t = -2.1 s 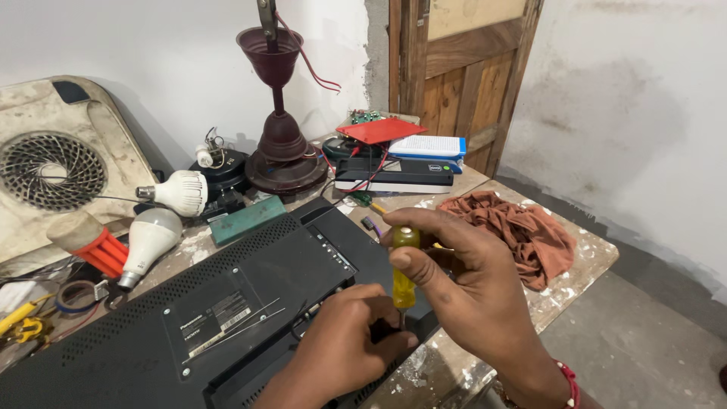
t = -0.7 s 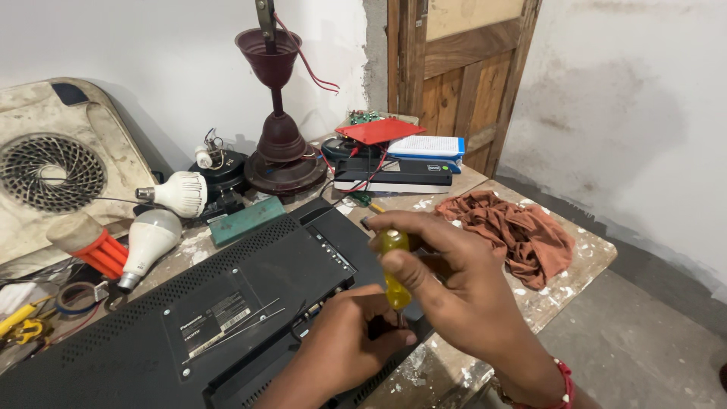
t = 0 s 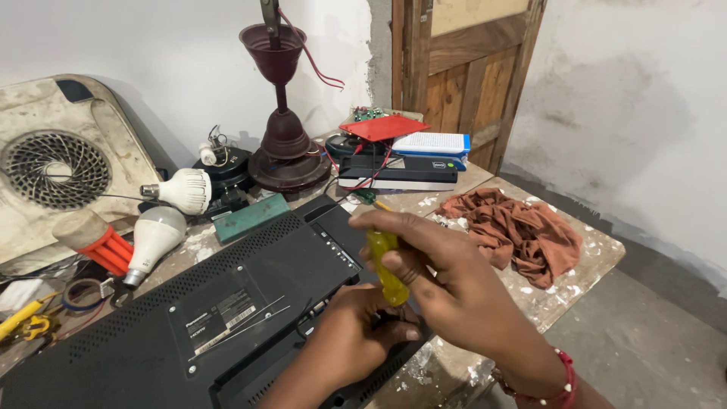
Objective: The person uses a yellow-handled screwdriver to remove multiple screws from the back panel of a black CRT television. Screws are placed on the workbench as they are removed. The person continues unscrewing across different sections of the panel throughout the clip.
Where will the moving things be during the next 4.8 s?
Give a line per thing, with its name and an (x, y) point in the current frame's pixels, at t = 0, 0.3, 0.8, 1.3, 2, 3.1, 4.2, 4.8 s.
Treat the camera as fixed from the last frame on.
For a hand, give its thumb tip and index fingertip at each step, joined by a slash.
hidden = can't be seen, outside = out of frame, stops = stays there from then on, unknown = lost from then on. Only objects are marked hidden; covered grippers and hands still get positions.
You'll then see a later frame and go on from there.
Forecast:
yellow-handled screwdriver: (391, 282) (385, 290) (388, 293) (404, 279) (417, 283) (418, 289) (408, 307) (408, 295)
left hand: (413, 336)/(411, 319) (400, 334)/(400, 317) (414, 340)/(404, 323) (398, 324)/(404, 317) (392, 307)/(397, 298) (384, 300)/(389, 292) (402, 295)/(409, 276) (408, 297)/(416, 292)
right hand: (382, 260)/(358, 221) (356, 282)/(353, 232) (367, 270)/(347, 236) (379, 238)/(404, 229) (400, 271)/(411, 253) (447, 284)/(443, 278) (398, 305)/(454, 308) (427, 300)/(399, 298)

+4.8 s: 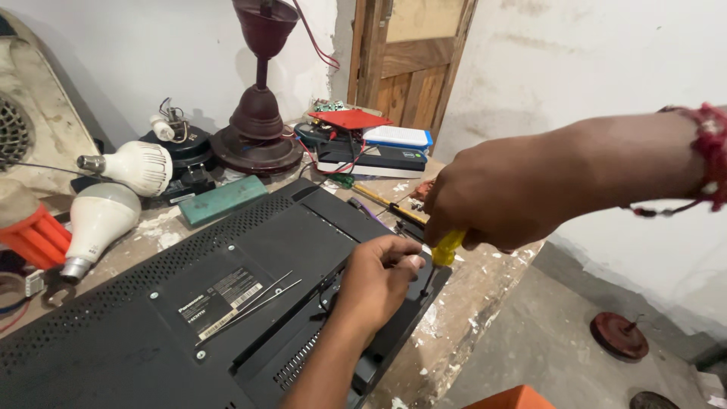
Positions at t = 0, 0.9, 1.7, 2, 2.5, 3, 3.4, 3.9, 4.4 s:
left hand: (419, 263)/(423, 258) (441, 265)/(443, 251) (448, 272)/(450, 260) (449, 278)/(454, 265) (447, 276)/(446, 264) (447, 278)/(441, 271) (448, 280)/(446, 272) (449, 277)/(441, 268) (454, 280)/(447, 268)
right hand: (465, 249)/(433, 253) (451, 253)/(492, 250) (482, 251)/(449, 247) (456, 273)/(437, 250) (451, 245)/(444, 227) (439, 237)/(432, 203) (438, 239)/(422, 224) (440, 230)/(404, 192) (459, 221)/(427, 196)

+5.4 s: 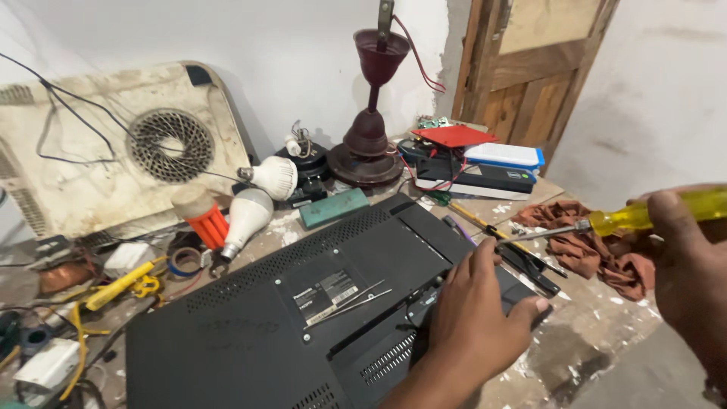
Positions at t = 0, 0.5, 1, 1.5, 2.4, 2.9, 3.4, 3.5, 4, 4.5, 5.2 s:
yellow-handled screwdriver: (619, 220) (556, 233) (528, 260) (513, 274) (508, 277) (509, 276) (510, 275) (509, 275) (512, 275) stops
left hand: (541, 303)/(486, 240) (379, 244)/(362, 229) (403, 294)/(416, 247) (430, 291)/(442, 257) (433, 291)/(442, 254) (434, 291)/(446, 258) (434, 293)/(446, 258) (433, 291)/(446, 258) (435, 289)/(447, 259) (430, 288)/(447, 258) (426, 286)/(448, 257)
right hand: (663, 197)/(657, 198) (568, 237)/(577, 228) (527, 268)/(527, 255) (511, 289)/(511, 276) (505, 296)/(506, 282) (506, 294)/(507, 281) (506, 293)/(507, 279) (506, 294)/(507, 280) (510, 292)/(510, 277) (513, 288)/(513, 272) (521, 285)/(522, 263)

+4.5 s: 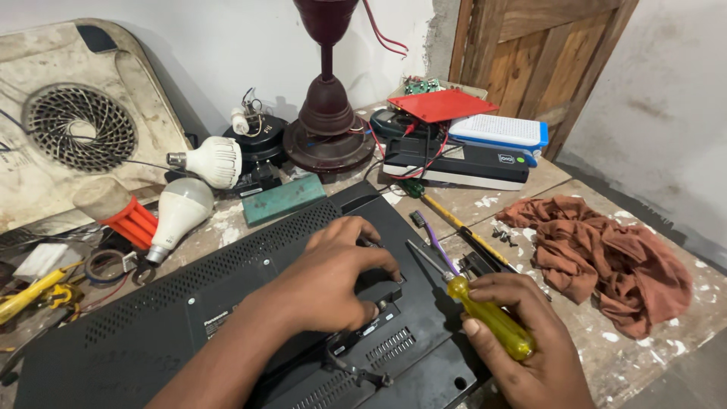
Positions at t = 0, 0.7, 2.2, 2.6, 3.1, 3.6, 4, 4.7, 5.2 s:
yellow-handled screwdriver: (474, 302) (480, 298) (467, 163) (478, 166) (472, 168) (461, 167) (443, 169) (436, 179) (418, 192)
left hand: (368, 317)/(396, 276) (364, 314)/(397, 276) (376, 213)/(379, 200) (352, 208)/(349, 187) (354, 208)/(351, 187) (355, 210)/(351, 189) (391, 210)/(393, 204) (418, 221)/(426, 213) (416, 229)/(422, 219)
right hand: (471, 323)/(474, 301) (484, 316)/(490, 286) (473, 148)/(478, 118) (485, 149)/(491, 115) (482, 153)/(488, 115) (467, 153)/(481, 104) (446, 137)/(447, 113) (435, 152)/(434, 122) (419, 169)/(397, 143)

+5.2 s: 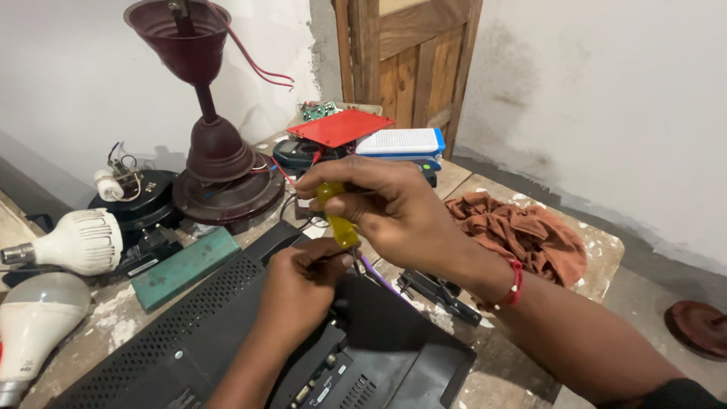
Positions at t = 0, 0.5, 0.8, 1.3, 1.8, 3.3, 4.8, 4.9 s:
yellow-handled screwdriver: (341, 226) (342, 227) (336, 237) (378, 196) (370, 201) (360, 221) (364, 224) (363, 227)
left hand: (348, 262)/(352, 249) (351, 261)/(353, 256) (350, 267)/(351, 259) (352, 259)/(355, 246) (340, 275)/(343, 260) (306, 276)/(316, 256) (298, 269)/(281, 235) (298, 271)/(281, 234)
right hand: (336, 206)/(305, 184) (314, 206)/(304, 173) (331, 219)/(293, 193) (369, 175)/(368, 132) (351, 191)/(369, 138) (361, 224)/(359, 202) (361, 226)/(364, 214) (361, 230)/(354, 214)

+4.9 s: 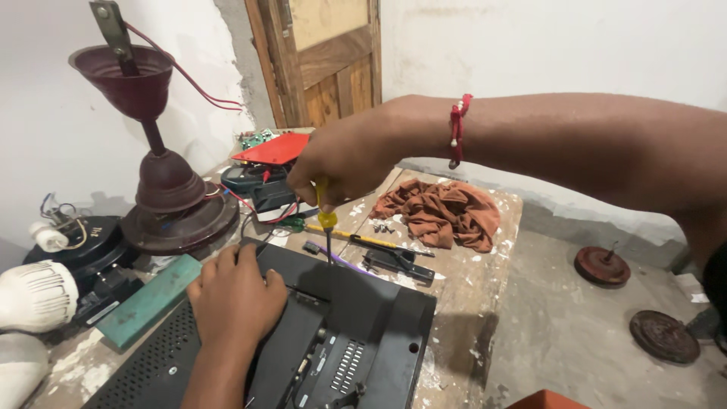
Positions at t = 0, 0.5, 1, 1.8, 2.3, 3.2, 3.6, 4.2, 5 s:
yellow-handled screwdriver: (327, 211) (327, 203) (335, 199) (313, 181) (324, 183) (326, 199) (328, 189) (330, 198) (299, 207)
left hand: (271, 276)/(247, 248) (269, 278)/(246, 250) (266, 279)/(246, 248) (262, 282)/(244, 248) (263, 281)/(242, 249) (264, 283)/(241, 252) (262, 280)/(243, 251) (263, 283)/(242, 249) (290, 231)/(287, 215)
right hand: (327, 213)/(318, 203) (308, 206)/(304, 175) (306, 193)/(315, 168) (300, 185)/(277, 153) (302, 188)/(293, 161) (307, 198)/(285, 167) (315, 177)/(289, 150) (316, 191)/(280, 168) (306, 181)/(292, 148)

